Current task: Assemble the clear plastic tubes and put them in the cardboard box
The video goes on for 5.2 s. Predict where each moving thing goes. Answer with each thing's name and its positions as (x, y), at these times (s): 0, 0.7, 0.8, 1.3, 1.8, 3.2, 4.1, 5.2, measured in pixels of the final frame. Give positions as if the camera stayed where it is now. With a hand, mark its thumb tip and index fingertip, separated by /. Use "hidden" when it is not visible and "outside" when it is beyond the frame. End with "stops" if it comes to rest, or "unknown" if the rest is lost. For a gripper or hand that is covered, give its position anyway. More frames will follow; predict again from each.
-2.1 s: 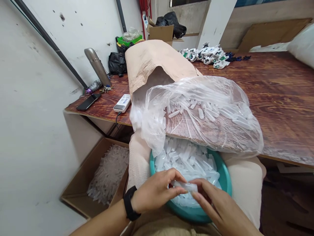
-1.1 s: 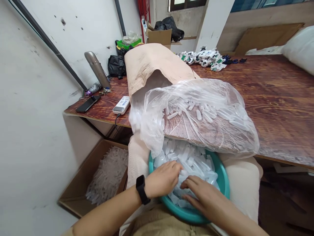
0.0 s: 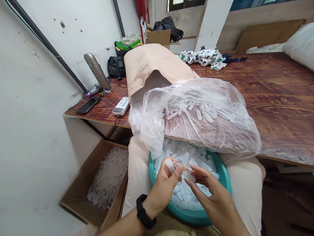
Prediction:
bunch of clear plastic tubes: (178, 169) (179, 175) (179, 175) (171, 155) (187, 159) (180, 191) (185, 171) (168, 167)
left hand: (182, 165)/(178, 165) (183, 172)/(181, 171) (183, 172)/(181, 171) (178, 154)/(180, 154) (190, 163)/(186, 159) (186, 198)/(186, 190) (183, 175)/(183, 170) (179, 170)/(174, 161)
right hand: (189, 180)/(188, 167) (196, 181)/(188, 179) (195, 182)/(189, 188) (185, 184)/(182, 190) (183, 191)/(172, 184) (191, 195)/(191, 198) (193, 190)/(184, 190) (190, 182)/(181, 181)

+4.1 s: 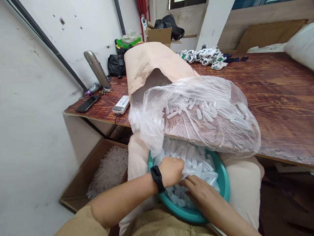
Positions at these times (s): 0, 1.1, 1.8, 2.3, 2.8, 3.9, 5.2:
bunch of clear plastic tubes: (185, 170) (169, 166) (168, 170) (170, 173) (169, 173) (177, 177) (180, 175)
left hand: (183, 174)/(183, 169) (179, 169)/(175, 160) (180, 168)/(172, 164) (181, 170)/(174, 167) (180, 171)/(171, 167) (190, 177)/(180, 172) (180, 181)/(187, 175)
right hand: (193, 189)/(184, 188) (190, 182)/(181, 180) (190, 177)/(186, 173) (197, 176)/(194, 173) (190, 183)/(187, 176) unknown

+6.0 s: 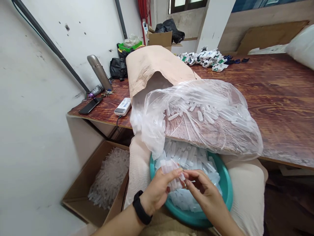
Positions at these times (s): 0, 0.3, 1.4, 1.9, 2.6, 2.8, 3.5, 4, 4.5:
bunch of clear plastic tubes: (173, 174) (173, 173) (170, 174) (172, 176) (173, 179) (141, 168) hidden hidden hidden
left hand: (183, 169)/(182, 172) (182, 169)/(179, 164) (180, 170)/(171, 167) (185, 176)/(175, 171) (188, 180)/(178, 173) (153, 165)/(146, 158) (170, 183)/(175, 181) (177, 183)/(177, 177) (173, 164)/(170, 162)
right hand: (186, 180)/(182, 174) (191, 177)/(183, 171) (191, 184)/(191, 180) (192, 183)/(189, 192) (190, 191)/(184, 191) (189, 186)/(183, 188) (183, 176)/(174, 172) (185, 174)/(177, 173) (187, 181)/(184, 172)

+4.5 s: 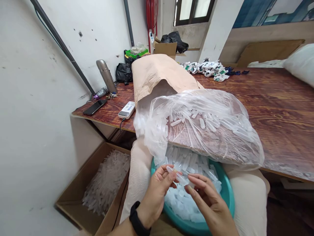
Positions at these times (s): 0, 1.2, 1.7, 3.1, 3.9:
bunch of clear plastic tubes: (178, 176) (185, 177) (181, 167) (188, 194) (192, 207)
left hand: (177, 170)/(173, 168) (185, 171)/(184, 168) (183, 168)/(182, 164) (197, 202)/(194, 194) (196, 217)/(195, 204)
right hand: (190, 188)/(187, 179) (190, 190)/(184, 201) (185, 193)/(175, 187) (198, 201)/(195, 193) (201, 207)/(200, 218)

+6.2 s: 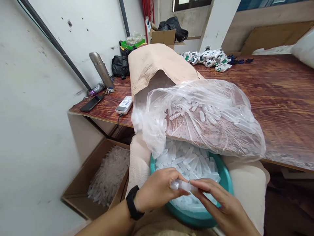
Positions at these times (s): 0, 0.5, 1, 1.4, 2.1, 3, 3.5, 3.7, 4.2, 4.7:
bunch of clear plastic tubes: (183, 186) (187, 191) (186, 192) (188, 193) (183, 163) (184, 190) (188, 194) (185, 191) (181, 173) (181, 164)
left hand: (190, 194)/(186, 186) (194, 202)/(192, 190) (194, 204)/(190, 193) (189, 197)/(188, 191) (181, 164)/(179, 162) (188, 191)/(186, 190) (192, 196)/(188, 194) (194, 197)/(188, 193) (176, 175)/(185, 169) (176, 163)/(178, 161)
right hand: (195, 192)/(190, 184) (198, 196)/(198, 202) (196, 201)/(196, 202) (196, 196)/(198, 204) (191, 179)/(183, 179) (200, 186)/(197, 191) (199, 197)/(198, 200) (198, 201)/(200, 204) (186, 183)/(186, 188) (185, 179)/(181, 177)

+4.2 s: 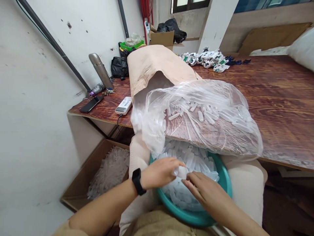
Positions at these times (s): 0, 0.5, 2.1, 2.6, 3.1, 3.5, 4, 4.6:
bunch of clear plastic tubes: (181, 172) (181, 164) hidden (130, 186) hidden hidden hidden hidden
clear plastic tube: hidden hidden hidden hidden hidden hidden (186, 164) (181, 171)
left hand: (175, 174)/(184, 169) (176, 162)/(178, 160) unknown
right hand: (185, 182)/(186, 187) (184, 178)/(181, 177) unknown

